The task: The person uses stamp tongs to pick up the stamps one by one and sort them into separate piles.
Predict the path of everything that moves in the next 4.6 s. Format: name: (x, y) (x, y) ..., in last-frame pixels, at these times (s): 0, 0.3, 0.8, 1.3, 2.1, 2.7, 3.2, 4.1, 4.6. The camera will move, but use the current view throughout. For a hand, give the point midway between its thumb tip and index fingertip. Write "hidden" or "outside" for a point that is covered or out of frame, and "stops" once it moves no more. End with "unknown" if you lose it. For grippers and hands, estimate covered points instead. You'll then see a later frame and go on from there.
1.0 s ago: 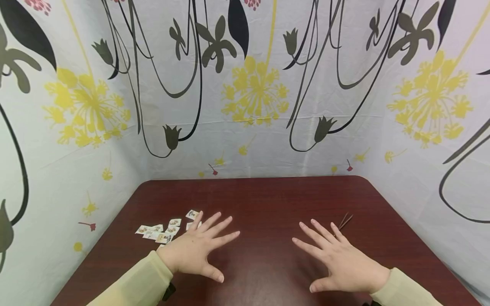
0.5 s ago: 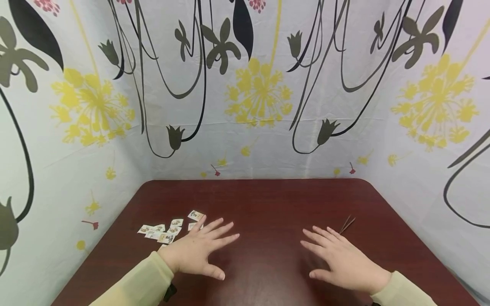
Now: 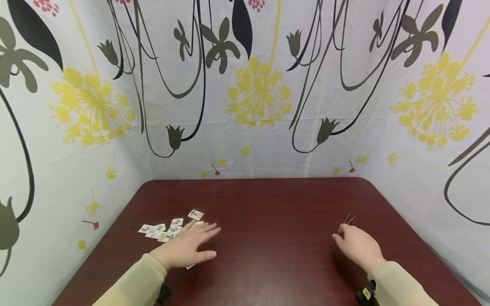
metal stamp tongs: (348, 221) (348, 221) (344, 223) (344, 219) (340, 216) (339, 217) (339, 217) (332, 218) (322, 218)
pale white postage stamp: (199, 224) (199, 224) (199, 224) (199, 224) (201, 221) (203, 223) (209, 224) hidden hidden
left hand: (224, 241) (213, 234) (203, 228) (202, 223) (205, 231) (208, 234) (214, 235) unknown
right hand: (340, 237) (351, 229) (347, 227) (346, 229) (350, 228) (350, 224) (350, 225) (345, 226) (334, 223)

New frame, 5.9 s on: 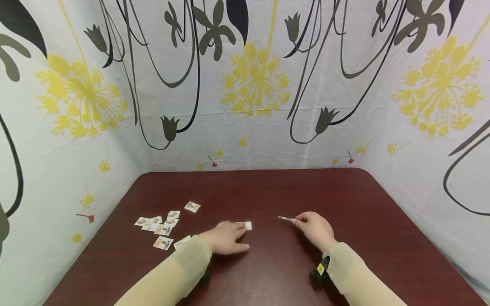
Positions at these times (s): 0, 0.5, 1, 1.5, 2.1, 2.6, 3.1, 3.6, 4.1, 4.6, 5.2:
metal stamp tongs: (289, 219) (278, 226) (272, 228) stops
left hand: (253, 238) (260, 238) (261, 238) (261, 238) (253, 236) (255, 240) (257, 242) (258, 244) stops
right hand: (298, 222) (287, 229) (281, 230) (278, 231) (278, 231) (279, 230) (278, 229) (276, 228) (275, 228) (278, 228) (279, 230)

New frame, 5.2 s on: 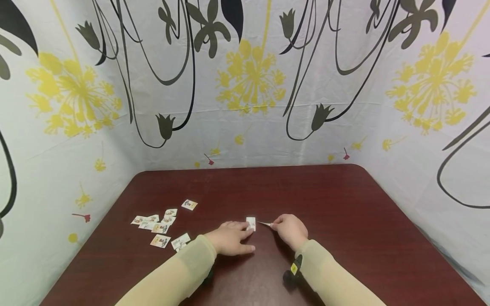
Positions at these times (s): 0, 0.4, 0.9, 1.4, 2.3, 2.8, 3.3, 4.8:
metal stamp tongs: (267, 224) (266, 225) (264, 225) (266, 226) (266, 226) (271, 221) (281, 214) (290, 204)
pale white postage stamp: hidden hidden hidden hidden (251, 223) (257, 219) (267, 211) (276, 202)
postage stamp with orange picture: (189, 205) (189, 205) (189, 205) (189, 205) (189, 205) (189, 205) (189, 205) (205, 207)
right hand: (276, 227) (274, 227) (273, 228) (275, 227) (274, 227) (281, 222) (290, 215) (300, 206)

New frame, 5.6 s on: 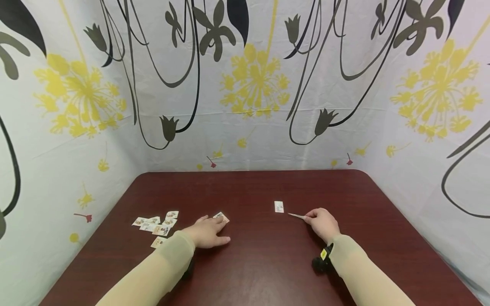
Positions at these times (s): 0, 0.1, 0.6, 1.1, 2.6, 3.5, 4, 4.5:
metal stamp tongs: (299, 216) (299, 218) (290, 223) (279, 226) (268, 234) (270, 228) (270, 232) (269, 234)
postage stamp with orange picture: (221, 218) (223, 219) (234, 225) (246, 230) (251, 233) stops
left hand: (233, 231) (234, 232) (244, 239) (255, 246) stops
right hand: (309, 219) (309, 221) (301, 226) (290, 228) (278, 236) (280, 230) (281, 233) (281, 236)

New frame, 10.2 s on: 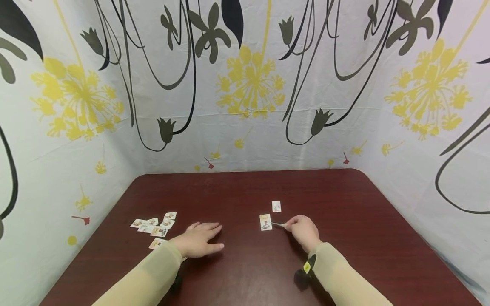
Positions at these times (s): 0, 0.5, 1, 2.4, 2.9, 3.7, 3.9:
metal stamp tongs: (280, 224) (289, 218) (296, 212) (300, 216) (297, 223) (279, 230) (275, 230)
postage stamp with orange picture: (266, 222) (276, 214) (282, 207) stops
white illustrated postage stamp: (170, 216) (170, 216) (173, 215) (217, 224) (226, 228) (237, 232) (239, 232)
left hand: (227, 236) (195, 222) (183, 221) (225, 232) (233, 238) (244, 242) (246, 243)
right hand: (291, 227) (300, 221) (305, 216) (311, 220) (309, 227) (290, 232) (287, 233)

